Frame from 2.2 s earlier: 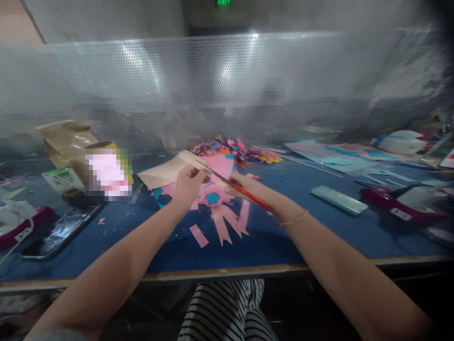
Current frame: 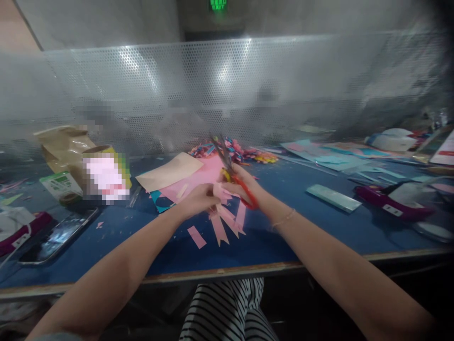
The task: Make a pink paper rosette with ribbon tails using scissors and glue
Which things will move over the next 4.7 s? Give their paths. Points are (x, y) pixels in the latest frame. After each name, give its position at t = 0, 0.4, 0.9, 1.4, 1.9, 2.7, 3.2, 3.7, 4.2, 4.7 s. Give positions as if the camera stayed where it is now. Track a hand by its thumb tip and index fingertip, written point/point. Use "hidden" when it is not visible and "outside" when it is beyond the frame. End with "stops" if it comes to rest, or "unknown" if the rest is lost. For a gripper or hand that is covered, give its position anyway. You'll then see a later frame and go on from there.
red and yellow handled scissors: (230, 171) (224, 178) (232, 170) (228, 177) (224, 184) stops
narrow beige paper strip: (221, 192) (220, 191) (221, 188) (194, 158) (178, 159) (189, 159) stops
left hand: (220, 203)/(219, 201) (218, 199)/(217, 196) (223, 196)/(219, 191) (200, 166)/(200, 176) (197, 164)/(195, 171) (202, 168)/(204, 172) (200, 168)/(203, 173) (198, 169)/(200, 173) (197, 167)/(200, 173) (201, 168)/(203, 174)

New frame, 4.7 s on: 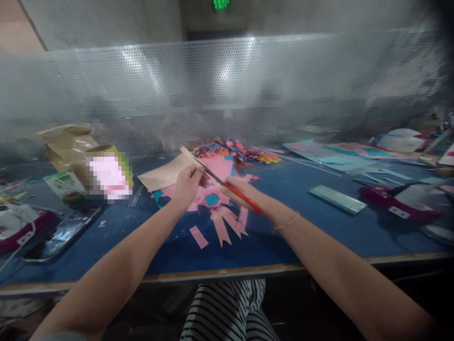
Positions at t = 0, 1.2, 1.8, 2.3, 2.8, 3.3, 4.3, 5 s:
narrow beige paper strip: (192, 159) (198, 165) (206, 173) (208, 175) (212, 178) (207, 173) (215, 178) (217, 181)
left hand: (203, 168)/(205, 174) (204, 167)/(205, 175) (207, 170)/(208, 178) (207, 170)/(208, 178) (212, 173)/(212, 181) (203, 167)/(203, 174) (211, 172)/(211, 181) (213, 174)/(213, 184)

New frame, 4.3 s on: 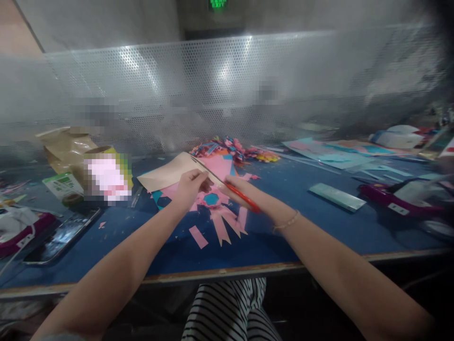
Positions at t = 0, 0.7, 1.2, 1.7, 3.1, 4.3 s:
red and yellow handled scissors: (227, 185) (227, 185) (229, 180) (249, 173) (246, 175) (254, 178)
narrow beige paper strip: (214, 178) (216, 181) (219, 185) (213, 179) (218, 185) (216, 187)
left hand: (210, 172)/(210, 181) (212, 174)/(212, 184) (214, 177)/(214, 185) (212, 177)/(212, 182) (216, 190)/(216, 186) (221, 186)/(220, 191)
right hand: (218, 189)/(228, 191) (218, 189)/(230, 192) (220, 183)/(230, 186) (247, 177)/(254, 173) (238, 178)/(242, 180) (217, 201)/(221, 198)

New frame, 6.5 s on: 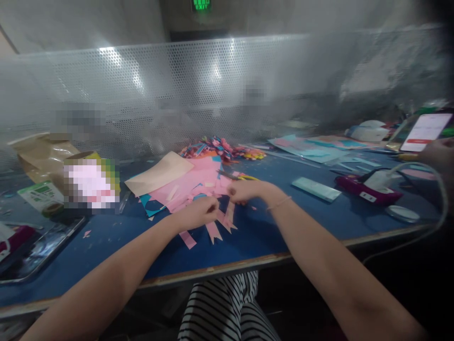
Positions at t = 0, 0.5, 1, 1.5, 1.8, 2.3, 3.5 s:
left hand: (215, 213)/(213, 215) (216, 213)/(214, 214) (215, 212)/(213, 212) (216, 218)/(218, 219) (222, 217)/(220, 221) (224, 215)/(226, 220) (219, 212)/(219, 217)
right hand: (237, 202)/(236, 203) (237, 202)/(237, 204) (236, 202)/(237, 204) (237, 202)/(236, 202) (238, 201)/(235, 201) (238, 197)/(236, 195) (232, 198)/(227, 196)

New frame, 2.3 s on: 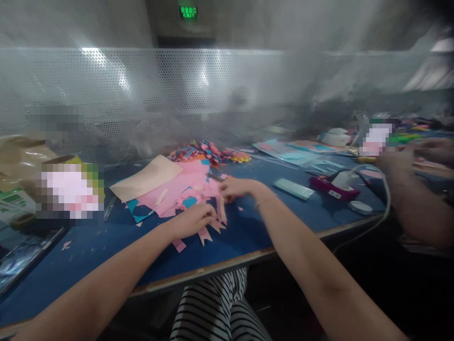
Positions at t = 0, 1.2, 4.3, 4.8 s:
left hand: (213, 218)/(216, 222) (208, 215)/(209, 219) (210, 221)/(225, 215) (211, 220)/(225, 214)

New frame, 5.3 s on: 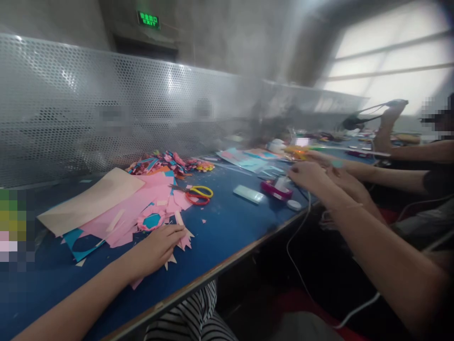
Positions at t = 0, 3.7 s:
yellow hot glue gun: (297, 152) (242, 169)
right hand: (286, 170)/(289, 177) (251, 171)/(251, 169)

